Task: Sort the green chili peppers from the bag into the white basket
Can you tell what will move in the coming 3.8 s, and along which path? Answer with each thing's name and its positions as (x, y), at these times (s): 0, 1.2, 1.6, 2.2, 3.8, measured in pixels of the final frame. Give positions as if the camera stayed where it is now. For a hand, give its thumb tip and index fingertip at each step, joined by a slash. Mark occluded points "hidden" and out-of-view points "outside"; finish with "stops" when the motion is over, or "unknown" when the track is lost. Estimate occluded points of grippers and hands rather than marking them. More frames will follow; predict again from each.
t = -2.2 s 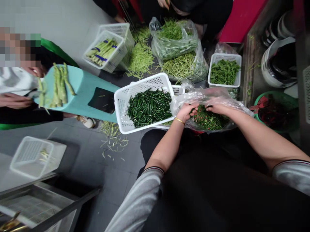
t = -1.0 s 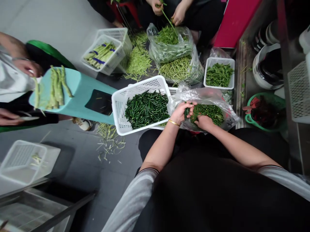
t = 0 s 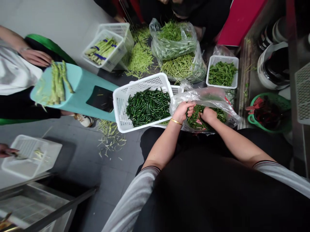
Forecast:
handful of green chili peppers: (188, 112) (196, 111) (191, 112) (193, 108) (197, 108)
left hand: (196, 104)/(190, 106) (207, 113)/(201, 114) (199, 106)/(196, 109) (202, 106)/(195, 109) (206, 110)/(199, 110)
right hand: (200, 113)/(206, 111) (203, 105)/(204, 112) (204, 115)/(206, 116) (203, 114)/(204, 116) unknown

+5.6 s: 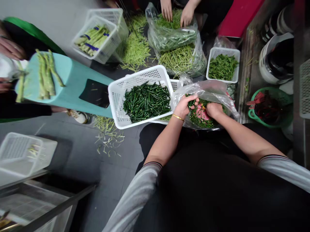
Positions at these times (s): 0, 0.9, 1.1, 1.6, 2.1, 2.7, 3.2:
handful of green chili peppers: (192, 102) (197, 102) (198, 102) (195, 105) (192, 99) (195, 99) (193, 92)
left hand: (199, 95)/(196, 97) (204, 110)/(201, 108) (203, 107)/(202, 107) (202, 103)/(203, 105) (201, 99)/(197, 101) (198, 103)/(196, 100) (201, 97)/(198, 96)
right hand: (207, 108)/(208, 108) (202, 103)/(208, 111) (201, 101)/(205, 109) (206, 102)/(209, 112) (202, 106)/(205, 108) (206, 113)/(208, 114) (215, 99)/(214, 101)

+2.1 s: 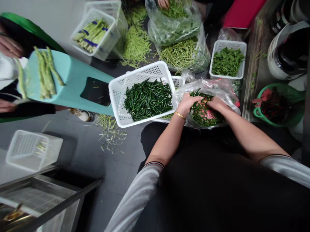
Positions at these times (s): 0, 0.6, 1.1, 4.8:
clear plastic bag of green chilies: (206, 104) (206, 104) (212, 100) (217, 95)
handful of green chili peppers: (195, 97) (198, 97) (196, 90) hidden
left hand: (204, 98)/(200, 100) (201, 101)/(199, 98) (205, 96)/(201, 95) (190, 82)/(192, 91)
right hand: (205, 105)/(208, 107) (209, 112)/(211, 112) (219, 97)/(218, 99) (275, 78)/(273, 74)

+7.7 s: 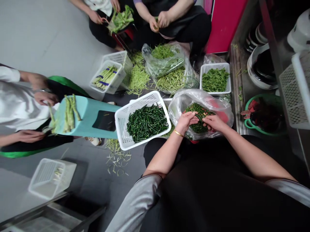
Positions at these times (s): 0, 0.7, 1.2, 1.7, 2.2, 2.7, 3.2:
handful of green chili peppers: hidden (187, 117) (189, 112) (189, 112) (189, 112) (183, 107) (194, 115)
left hand: (198, 112)/(198, 115) (192, 111)/(190, 113) (194, 110)/(194, 114) (195, 110)/(193, 113) (196, 108)/(193, 112) (188, 104)/(188, 106) (202, 117)/(203, 117)
right hand: (200, 117)/(203, 123) (203, 122)/(205, 121) (199, 115)/(200, 116) unknown

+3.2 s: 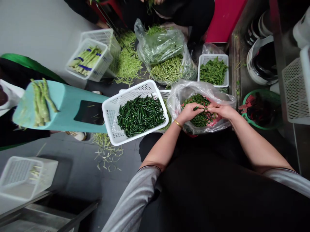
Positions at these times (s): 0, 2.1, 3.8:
handful of green chili peppers: (196, 108) hidden (190, 101)
right hand: (205, 109)/(206, 112) (200, 106)/(204, 107) (204, 108)/(208, 109)

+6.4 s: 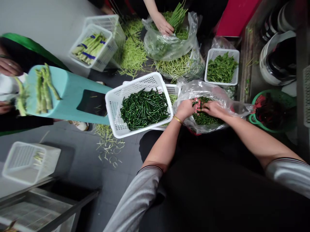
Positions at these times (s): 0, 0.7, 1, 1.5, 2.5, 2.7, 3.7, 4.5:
left hand: (197, 106)/(196, 105) (197, 104)/(195, 104) (203, 107)/(202, 105) (208, 99)/(201, 105) (207, 100)/(198, 105) (207, 101)/(199, 104) (207, 98)/(199, 102) (206, 96)/(202, 103)
right hand: (198, 111)/(200, 109) (201, 104)/(203, 105) (199, 102)/(204, 106) (204, 121)/(212, 123) (208, 115)/(205, 113) (204, 111)/(205, 111) (216, 110)/(215, 110) (223, 118)/(222, 117)

